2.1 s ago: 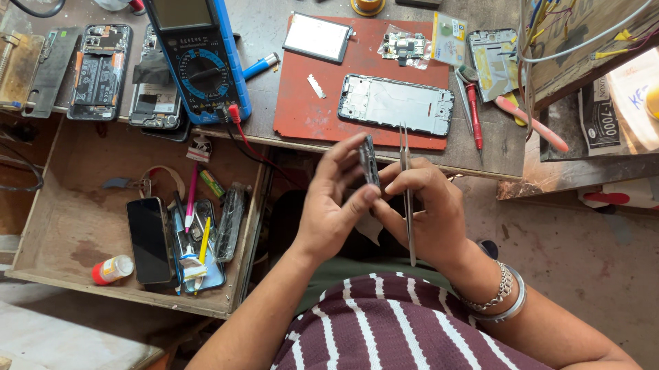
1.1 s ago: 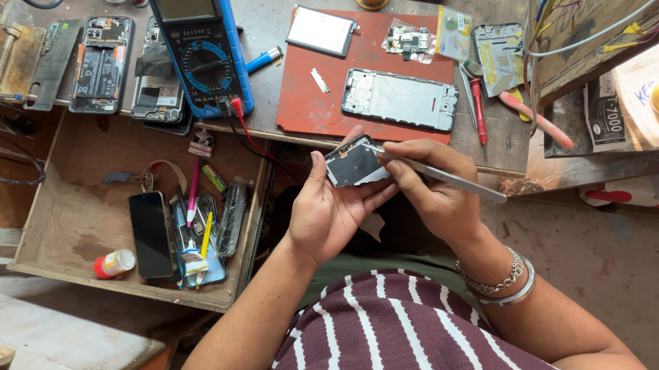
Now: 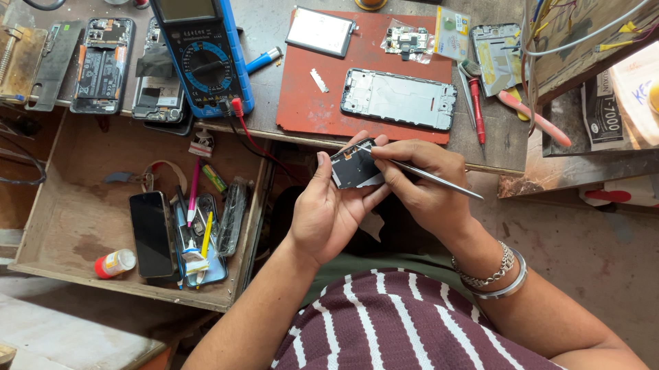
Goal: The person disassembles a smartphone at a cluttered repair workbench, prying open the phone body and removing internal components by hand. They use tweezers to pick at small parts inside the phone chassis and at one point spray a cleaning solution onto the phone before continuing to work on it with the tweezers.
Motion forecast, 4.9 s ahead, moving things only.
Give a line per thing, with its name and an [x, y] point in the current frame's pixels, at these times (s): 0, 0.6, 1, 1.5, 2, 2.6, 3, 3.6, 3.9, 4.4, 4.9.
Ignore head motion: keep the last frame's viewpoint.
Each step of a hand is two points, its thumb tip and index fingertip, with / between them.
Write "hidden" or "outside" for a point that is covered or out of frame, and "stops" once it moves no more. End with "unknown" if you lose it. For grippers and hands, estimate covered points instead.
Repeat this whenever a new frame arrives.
small black and silver phone cover plate: [356, 164] [360, 164] [361, 165] [366, 158] [366, 160] [369, 150] [349, 128] [331, 106] [323, 100] [321, 92] [334, 73]
long metal tweezers: [424, 174] [418, 178] [419, 182] [428, 179] [422, 179] [434, 173] [439, 154] [447, 142] [443, 138] [425, 135] [428, 136]
left hand: [318, 150]/[364, 132] [323, 149]/[368, 131] [323, 150]/[368, 133] [322, 141]/[372, 123] [322, 144]/[370, 124] [321, 135]/[372, 115] [313, 122]/[347, 96] [342, 121]/[331, 83] [340, 119]/[324, 75] [322, 100]/[322, 87] [330, 93]/[324, 90]
right hand: [383, 163]/[379, 149] [384, 166]/[380, 154] [384, 167]/[379, 156] [390, 160]/[387, 148] [387, 160]/[384, 148] [391, 150]/[391, 140] [396, 139]/[397, 128] [406, 127]/[406, 119] [401, 123]/[403, 113] [390, 114]/[392, 107] [392, 114]/[395, 106]

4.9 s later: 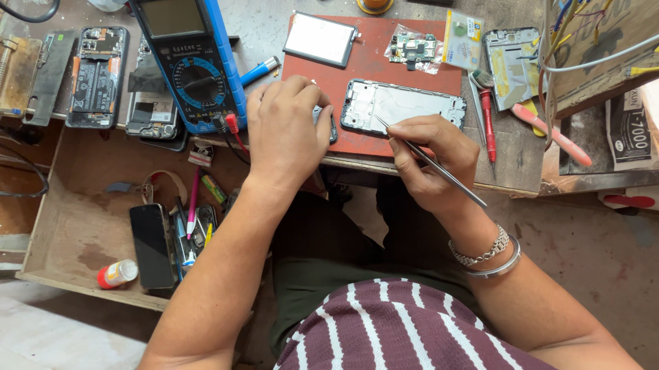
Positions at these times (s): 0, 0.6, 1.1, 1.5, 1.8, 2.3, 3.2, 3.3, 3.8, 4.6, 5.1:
small black and silver phone cover plate: [323, 122] [323, 122] [323, 122] [323, 122] [323, 122] [323, 122] [323, 122] [323, 122] [327, 126] [324, 167] [326, 179]
long metal tweezers: [431, 162] [433, 162] [432, 163] [455, 151] [456, 149] [454, 151] [452, 152] [452, 152] [453, 152] [450, 153] [447, 153]
left hand: [329, 110]/[322, 107] [332, 101]/[323, 96] [327, 102]/[320, 96] [368, 120]/[365, 115] [380, 116]/[377, 110] [336, 85]/[330, 81] [326, 86]/[324, 84] [327, 86]/[324, 84] [329, 129]/[312, 91] [343, 168]/[316, 126] [354, 181]/[321, 142]
right hand: [393, 137]/[395, 130] [395, 137]/[398, 131] [394, 137]/[397, 131] [416, 127]/[421, 118] [419, 126]/[424, 118] [416, 129]/[422, 120] [416, 129]/[420, 122] [416, 129]/[420, 122] [416, 129]/[421, 121] [410, 130]/[416, 124] [409, 131]/[413, 123]

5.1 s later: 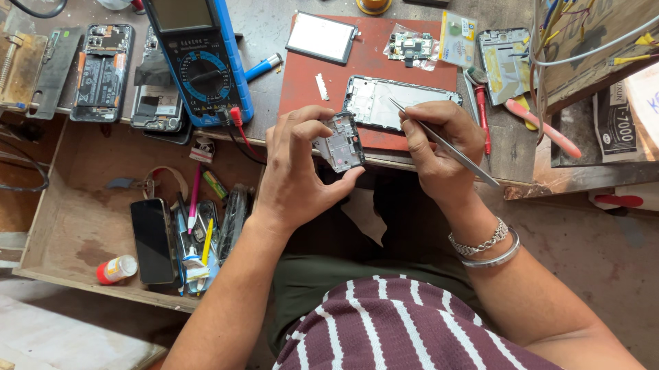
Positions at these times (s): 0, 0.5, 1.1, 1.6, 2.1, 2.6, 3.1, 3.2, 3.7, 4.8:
small black and silver phone cover plate: [339, 143] [342, 153] [358, 168] [354, 168] stops
long metal tweezers: [445, 142] [449, 142] [451, 171] [446, 180] [443, 179] [442, 179] [448, 166] [449, 167] [441, 180] [439, 185]
left hand: [356, 170]/[326, 129] [313, 146]/[348, 118] [317, 151]/[373, 129] [314, 151]/[369, 128] [314, 149]/[371, 128] [315, 150]/[372, 130] [315, 149]/[371, 131] [315, 150]/[370, 131] stops
right hand: [409, 121]/[412, 113] [414, 125]/[417, 112] [404, 153]/[406, 143] [392, 165]/[399, 152] [392, 167]/[401, 154] [392, 167]/[401, 157] [399, 164]/[404, 156] [398, 164]/[406, 154] [392, 169]/[401, 157] [390, 171]/[402, 162]

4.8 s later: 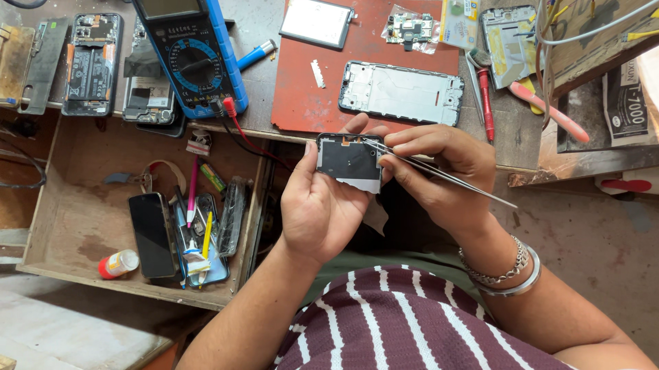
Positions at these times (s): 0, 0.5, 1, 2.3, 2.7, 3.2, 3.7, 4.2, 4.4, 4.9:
small black and silver phone cover plate: [349, 161] [352, 163] [347, 163] [347, 162] [350, 159] [369, 174] [363, 174] [336, 166] stops
long metal tweezers: [440, 174] [446, 160] [444, 166] [449, 157] [463, 150] [450, 146] [446, 145] [423, 159] [446, 156] [453, 146]
left hand: [310, 139]/[362, 118] [308, 142]/[362, 120] [306, 140]/[358, 118] [307, 139]/[361, 120] [319, 155]/[349, 119] [402, 208]/[333, 146] [393, 207]/[320, 144] [340, 163]/[346, 158] stops
right hand: [388, 160]/[400, 150] [394, 153]/[407, 149] [392, 161]/[408, 149] [394, 154]/[412, 144] [421, 138]/[431, 135] [417, 150]/[395, 144] [401, 167]/[390, 156] [395, 159]/[375, 168] [450, 127]/[403, 153] [417, 157]/[405, 142]

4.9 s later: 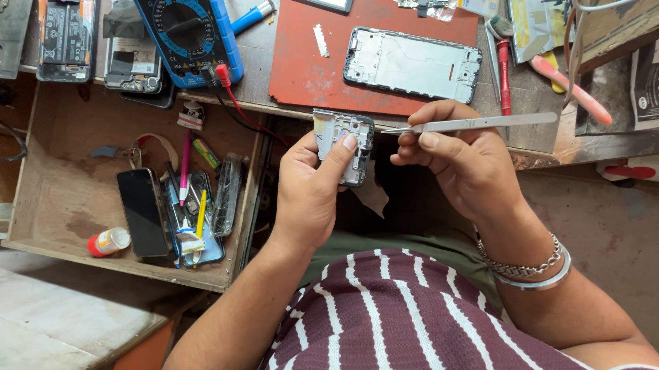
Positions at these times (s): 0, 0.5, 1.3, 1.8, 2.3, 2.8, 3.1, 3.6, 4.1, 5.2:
small black and silver phone cover plate: [344, 147] [345, 149] [349, 145] [353, 124] [337, 131] [334, 138] stops
long metal tweezers: [470, 124] [473, 133] [434, 137] [367, 131] [332, 128] [332, 135] [320, 134] [319, 134] [322, 134] [329, 135]
yellow spray can with red straw: hidden hidden hidden outside outside outside [485, 251] [471, 242] [472, 239] outside
left hand: [349, 139]/[355, 135] [350, 139]/[359, 135] [350, 133]/[358, 133] [355, 115]/[363, 112] [340, 121]/[339, 107] [336, 125]/[331, 116] [338, 131]/[333, 124] [340, 134]/[335, 126] [342, 134]/[337, 124] [332, 129]/[329, 120]
right hand: [429, 136]/[416, 119] [425, 140]/[417, 127] [432, 144]/[414, 134] [523, 155]/[531, 127] outside [617, 228]/outside [443, 256]/[491, 195] [431, 248]/[472, 187] [430, 248]/[472, 187] outside

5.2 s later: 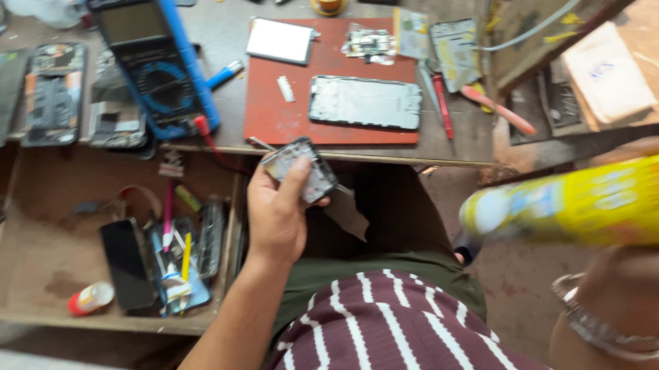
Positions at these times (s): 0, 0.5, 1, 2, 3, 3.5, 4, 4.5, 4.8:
small black and silver phone cover plate: [301, 171] [264, 129] [298, 155] [278, 149] [289, 135] stops
long metal tweezers: [300, 165] [269, 130] [301, 156] [388, 156] [376, 127] stops
yellow spray can with red straw: [571, 206] outside hidden hidden hidden hidden hidden hidden hidden
left hand: [301, 160]/[299, 153] [259, 120]/[263, 113] [297, 146]/[301, 139] [283, 139]/[277, 125] [296, 126]/[296, 118] [298, 129]/[298, 117] [296, 129]/[298, 117] stops
right hand: [591, 196]/[649, 138] [604, 97]/[651, 70] [584, 94]/[608, 64] [363, 167]/[361, 161] [333, 128]/[333, 121] [335, 131]/[333, 123] [331, 130]/[326, 123] stops

